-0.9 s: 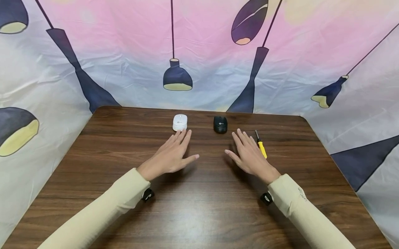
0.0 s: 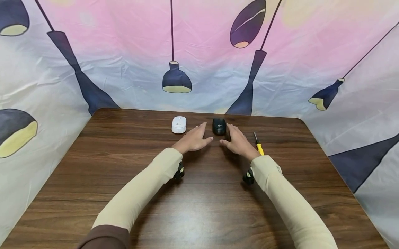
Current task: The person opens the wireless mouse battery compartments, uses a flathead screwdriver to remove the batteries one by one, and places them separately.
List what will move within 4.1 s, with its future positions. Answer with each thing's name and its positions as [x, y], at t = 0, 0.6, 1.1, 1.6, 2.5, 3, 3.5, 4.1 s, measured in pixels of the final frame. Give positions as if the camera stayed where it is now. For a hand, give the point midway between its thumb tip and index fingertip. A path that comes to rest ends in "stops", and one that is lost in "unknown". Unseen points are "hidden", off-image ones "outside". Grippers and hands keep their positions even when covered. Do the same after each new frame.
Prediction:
black wireless mouse: [219, 126] [219, 126] [218, 129] [216, 132] [212, 143] [210, 150] [207, 153] [206, 153]
left hand: [204, 130] [207, 128] [209, 130] [208, 135] [205, 145] [202, 151] [201, 157] [201, 153]
right hand: [218, 132] [216, 127] [215, 130] [213, 134] [210, 144] [207, 152] [204, 155] [204, 153]

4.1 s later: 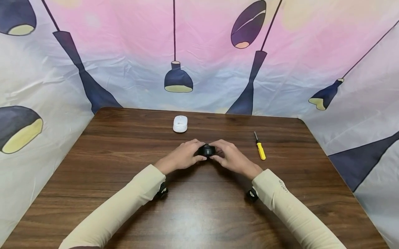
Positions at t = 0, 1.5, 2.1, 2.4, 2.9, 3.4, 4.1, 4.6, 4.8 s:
black battery cover: hidden [208, 139] [207, 140] [208, 140] [208, 140] [208, 140] [209, 130] [215, 129] [217, 130]
left hand: [202, 151] [202, 138] [202, 137] [202, 138] [201, 141] [200, 147] stops
right hand: [205, 152] [204, 140] [202, 141] [202, 141] [202, 142] [202, 143] [206, 132] [211, 130] [214, 130]

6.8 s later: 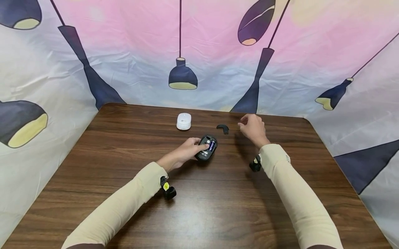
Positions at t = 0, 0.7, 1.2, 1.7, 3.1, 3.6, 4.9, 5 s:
yellow-handled screwdriver: [264, 145] [264, 145] [264, 145] [264, 145] [248, 134] [243, 132] [233, 139] [233, 139]
right hand: [235, 122] [252, 131] [258, 146] [260, 154] [250, 134] [245, 130] [232, 136] [233, 136]

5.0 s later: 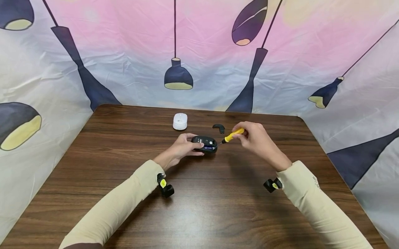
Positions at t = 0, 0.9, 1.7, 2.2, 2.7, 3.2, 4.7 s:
yellow-handled screwdriver: [229, 138] [235, 142] [234, 149] [234, 150] [235, 148] [245, 140] [260, 144]
right hand: [229, 135] [238, 142] [235, 151] [234, 153] [237, 151] [249, 146] [259, 154]

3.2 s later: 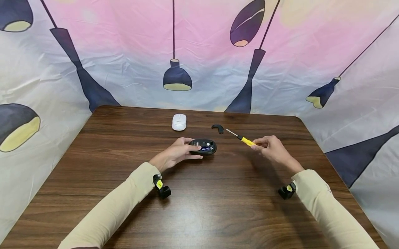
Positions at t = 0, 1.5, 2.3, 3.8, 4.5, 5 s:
yellow-handled screwdriver: [244, 140] [259, 144] stops
right hand: [248, 146] [257, 154] [258, 153] [212, 149] stops

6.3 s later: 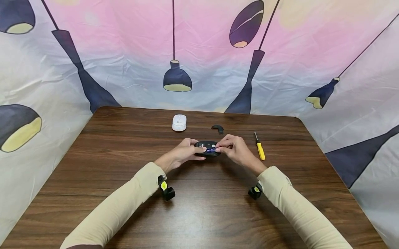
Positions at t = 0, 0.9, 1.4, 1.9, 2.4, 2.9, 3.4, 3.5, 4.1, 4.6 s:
blue battery: [211, 150] [215, 149] [224, 143] [230, 140] [232, 140] stops
left hand: [200, 149] [199, 149] [196, 149] [197, 149] [197, 149] [197, 149] [198, 144] [198, 142] [199, 138] [198, 137]
right hand: [211, 149] [215, 147] [223, 141] [230, 139] stops

